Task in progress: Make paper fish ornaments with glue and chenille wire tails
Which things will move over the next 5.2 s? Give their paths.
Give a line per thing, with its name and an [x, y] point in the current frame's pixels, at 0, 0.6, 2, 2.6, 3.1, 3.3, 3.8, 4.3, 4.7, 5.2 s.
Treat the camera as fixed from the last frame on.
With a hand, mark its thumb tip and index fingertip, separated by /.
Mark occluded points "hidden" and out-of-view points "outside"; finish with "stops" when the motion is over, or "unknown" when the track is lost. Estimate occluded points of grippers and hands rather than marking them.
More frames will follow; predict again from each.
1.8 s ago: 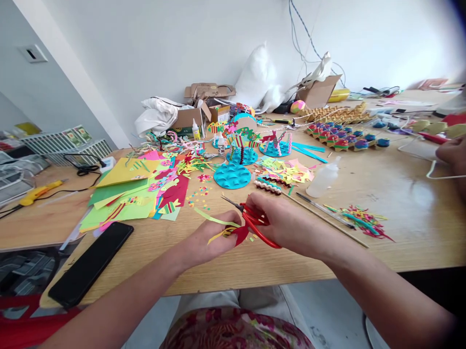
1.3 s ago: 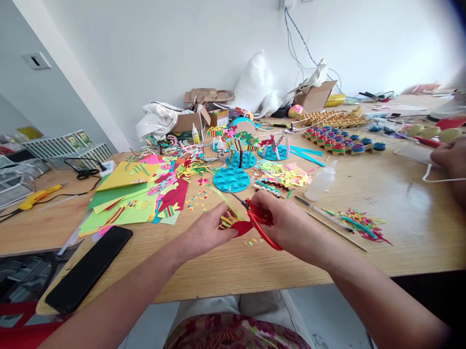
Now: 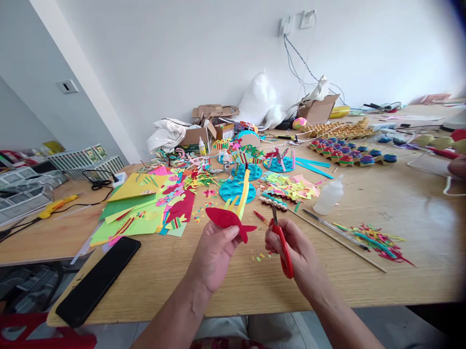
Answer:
red-handled scissors: [280, 240] [270, 272] [270, 273] [270, 276] [271, 276] [274, 277] [274, 277] [275, 281] stops
red paper fish with yellow stripes: [228, 220] [236, 225] [240, 230] [240, 231] [240, 234] [242, 237] [243, 237] [242, 241] [240, 244] [240, 249]
long yellow-green paper strip: [245, 189] [253, 204] [253, 212] [253, 214] [266, 237] stops
left hand: [242, 228]/[235, 222] [246, 232]/[242, 229] [251, 236]/[247, 236] [250, 239]/[245, 238] [249, 241]/[246, 241] [251, 245]/[248, 242] [252, 247]/[248, 243] [253, 250]/[248, 249] [250, 252]/[248, 250] [251, 259]/[249, 255]
right hand: [265, 232]/[270, 237] [253, 256]/[263, 271] [254, 255]/[262, 272] [254, 258]/[265, 276] [255, 260]/[263, 275] [256, 259]/[265, 275] [256, 259]/[263, 275] [257, 262]/[268, 280] [256, 266]/[265, 282] [257, 271]/[267, 286]

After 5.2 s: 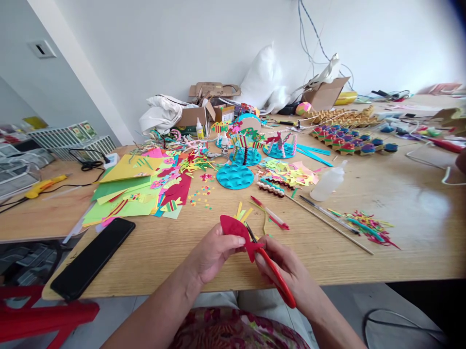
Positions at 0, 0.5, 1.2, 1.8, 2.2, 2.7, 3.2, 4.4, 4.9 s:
red paper fish with yellow stripes: [237, 232] [232, 229] [236, 233] [237, 234] [236, 235] [238, 239] [235, 240] [236, 245] [237, 245]
left hand: [247, 241]/[245, 237] [242, 237]/[241, 235] [248, 243]/[246, 238] [247, 244]/[246, 238] [248, 246]/[247, 240] [250, 250]/[252, 245] [247, 252]/[246, 247] [244, 259]/[244, 251] [244, 259]/[246, 252]
right hand: [253, 252]/[261, 265] [253, 252]/[262, 267] [250, 254]/[259, 267] [249, 256]/[260, 267] [250, 257]/[258, 268] [251, 257]/[258, 268] [250, 259]/[261, 270] [251, 260]/[264, 273] [252, 263]/[261, 273]

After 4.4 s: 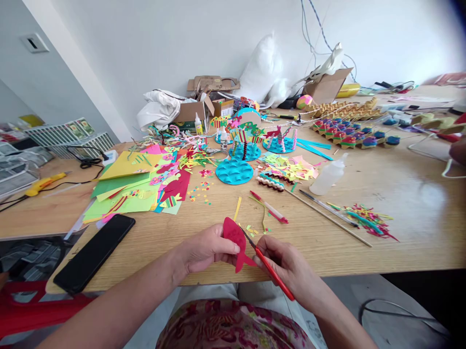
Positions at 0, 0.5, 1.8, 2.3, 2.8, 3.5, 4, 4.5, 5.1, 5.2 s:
red-handled scissors: [268, 265] [268, 265] [270, 266] [269, 266] [270, 267] [269, 266] [319, 246] [312, 226] stops
red paper fish with yellow stripes: [235, 238] [235, 238] [236, 239] [236, 239] [235, 240] [235, 240] [227, 229] [217, 229] [225, 225] [224, 222]
left hand: [242, 252]/[243, 245] [243, 253]/[245, 246] [242, 256]/[245, 247] [241, 256]/[243, 249] [240, 255]/[242, 250] [240, 255]/[241, 249] [232, 237]/[231, 236] [213, 225]/[226, 223] [223, 221]/[228, 220] [221, 220]/[226, 219]
right hand: [250, 253]/[262, 266] [250, 256]/[259, 266] [252, 256]/[261, 268] [252, 257]/[264, 268] [252, 256]/[263, 268] [250, 257]/[263, 268] [306, 236]/[320, 249] [304, 223]/[311, 229] [222, 234]/[221, 234] [220, 234]/[221, 234]

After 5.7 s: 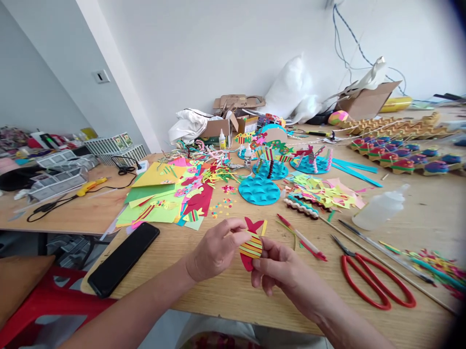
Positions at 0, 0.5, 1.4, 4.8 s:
red paper fish with yellow stripes: [251, 245] [251, 246] [259, 252] [163, 190]
left hand: [235, 239]/[253, 240] [238, 235]/[250, 240] [244, 246]/[261, 244] [156, 177]/[155, 176]
right hand: [249, 264]/[253, 259] [253, 266]/[258, 260] [258, 246]/[263, 251] [301, 282]/[299, 288]

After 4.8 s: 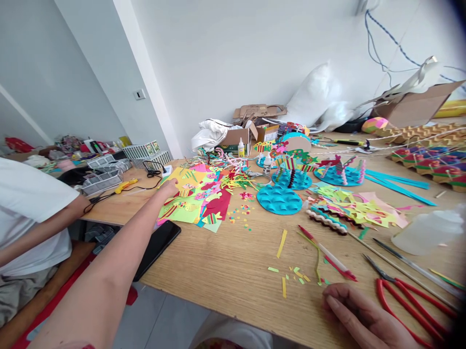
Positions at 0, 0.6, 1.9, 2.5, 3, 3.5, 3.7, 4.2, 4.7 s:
red-handled scissors: [404, 301] [404, 301] [389, 292] [231, 265] [232, 254] stops
red and clear pen: [325, 252] [325, 252] [325, 252] [325, 252] [322, 247] [337, 238] stops
thin red paper strip: [336, 269] [336, 269] [336, 269] [336, 269] [336, 269] [336, 269] [336, 269] [341, 265] [322, 240]
left hand: [180, 180]/[178, 179] [251, 218]/[248, 225] [249, 199]/[251, 195] [241, 227]/[249, 220] [268, 257]/[280, 261] [269, 257]/[279, 260] [267, 257]/[276, 260] [272, 269]/[283, 275] [267, 267]/[277, 273]
right hand: [324, 298]/[323, 306] [345, 301]/[337, 302] [391, 317]/[400, 325] [242, 273]/[235, 272] [347, 264]/[352, 276] [360, 257]/[363, 264] [361, 263]/[359, 268] [357, 272]/[351, 277] [342, 248]/[336, 252]

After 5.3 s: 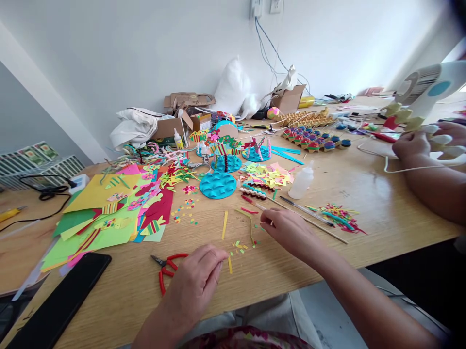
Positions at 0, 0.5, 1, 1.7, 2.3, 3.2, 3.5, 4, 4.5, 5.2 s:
long yellow-green paper strip: [251, 227] [253, 234] [254, 226] [255, 214] stops
bunch of small yellow and green paper scraps: [238, 248] [238, 248] [238, 248] [236, 247] [249, 243] [251, 244] [250, 244] [248, 241] [247, 239] [334, 208]
left hand: [218, 260]/[231, 260] [217, 265]/[229, 266] [215, 261]/[226, 263] [197, 250]/[204, 246] [197, 250]/[204, 245] [203, 250]/[211, 248] [203, 251]/[210, 248] [207, 251]/[214, 249] stops
right hand: [265, 222]/[264, 226] [253, 215]/[250, 217] unknown

